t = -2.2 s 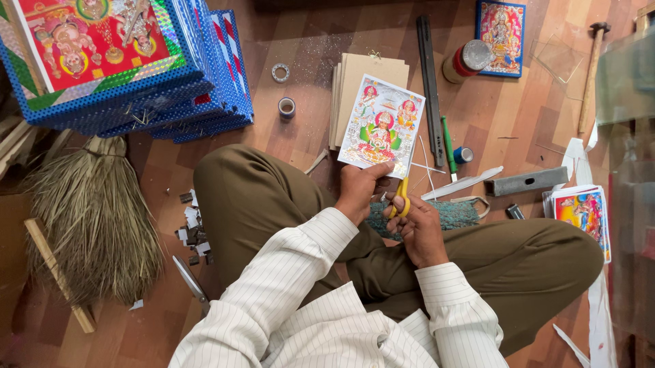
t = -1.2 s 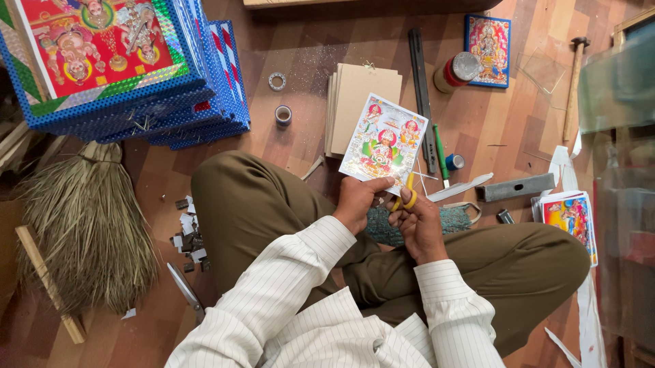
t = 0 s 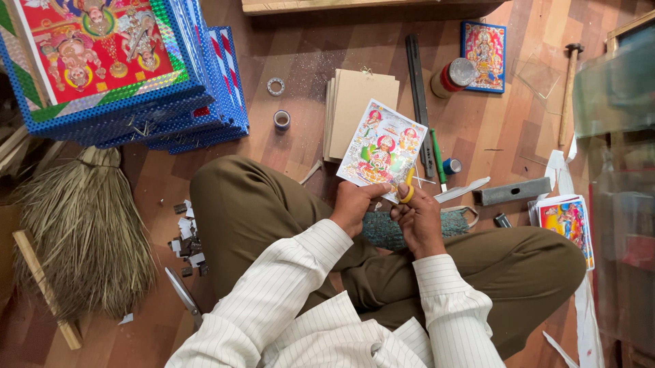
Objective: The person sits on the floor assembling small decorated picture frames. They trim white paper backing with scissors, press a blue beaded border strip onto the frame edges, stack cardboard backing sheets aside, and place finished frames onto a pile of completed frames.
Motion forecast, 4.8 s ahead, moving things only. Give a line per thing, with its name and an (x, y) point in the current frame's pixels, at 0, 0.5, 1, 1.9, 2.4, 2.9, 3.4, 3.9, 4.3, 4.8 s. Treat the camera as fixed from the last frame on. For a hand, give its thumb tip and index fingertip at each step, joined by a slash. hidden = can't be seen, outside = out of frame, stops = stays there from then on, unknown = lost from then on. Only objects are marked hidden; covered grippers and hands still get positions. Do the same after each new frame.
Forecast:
colorful deity picture print: (383, 149) (379, 152) (357, 133) (359, 137) (361, 137) (361, 137) (361, 137) (362, 137) (366, 141) (364, 142)
yellow-handled scissors: (409, 178) (415, 169) (412, 181) (391, 207) (389, 204) (388, 203) (389, 204) (388, 205) (395, 195) (394, 199)
left hand: (387, 186)/(387, 182) (384, 191)/(383, 184) (317, 142)/(292, 120) (378, 167)/(380, 167) (380, 167)/(380, 168) (380, 167)/(381, 170) (381, 167)/(382, 169) (381, 168)/(383, 169) (384, 173)/(387, 174) (385, 174)/(387, 174)
right hand: (406, 185)/(399, 191) (407, 178)/(399, 182) (404, 190)/(394, 190) (394, 220)/(377, 219) (389, 219)/(375, 216) (388, 219)/(374, 215) (384, 221)/(374, 216) (382, 222)/(376, 216) (392, 210)/(382, 206) (388, 211)/(381, 207)

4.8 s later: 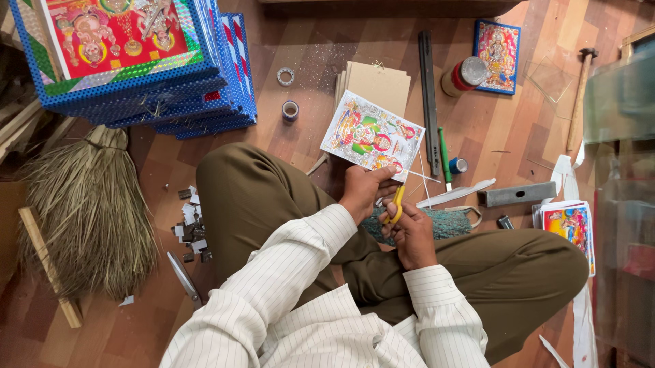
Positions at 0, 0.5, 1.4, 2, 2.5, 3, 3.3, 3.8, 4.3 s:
yellow-handled scissors: (399, 194) (409, 189) (413, 185) (409, 187) (391, 201) (391, 198) (391, 199) (390, 201) (395, 194)
left hand: (392, 169)/(394, 170) (393, 177)/(396, 178) (389, 181)/(390, 178) (371, 174)/(370, 171) (379, 160)/(380, 158) (378, 160)/(380, 160) (379, 160)/(381, 160) (379, 161)/(382, 160) (381, 164)/(384, 164)
right hand: (393, 206)/(386, 202) (406, 197)/(393, 196) (403, 196)/(396, 198) (399, 200)/(392, 199) (392, 217)/(378, 214) (391, 216)/(377, 211) (390, 215)/(377, 211) (387, 218)/(377, 212) (391, 210)/(381, 206)

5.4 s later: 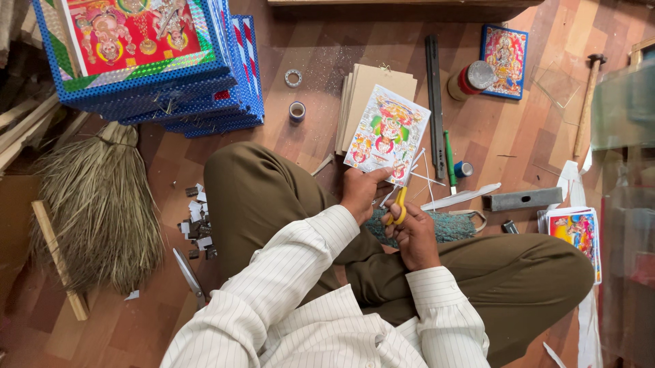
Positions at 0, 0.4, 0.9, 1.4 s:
colorful deity picture print: (387, 135) (390, 142) (394, 145) (394, 146)
yellow-handled scissors: (402, 192) (409, 191) (413, 187) (415, 186)
right hand: (397, 208)/(388, 203) (405, 201)/(394, 200) (410, 195)/(399, 199) (413, 192)/(401, 195)

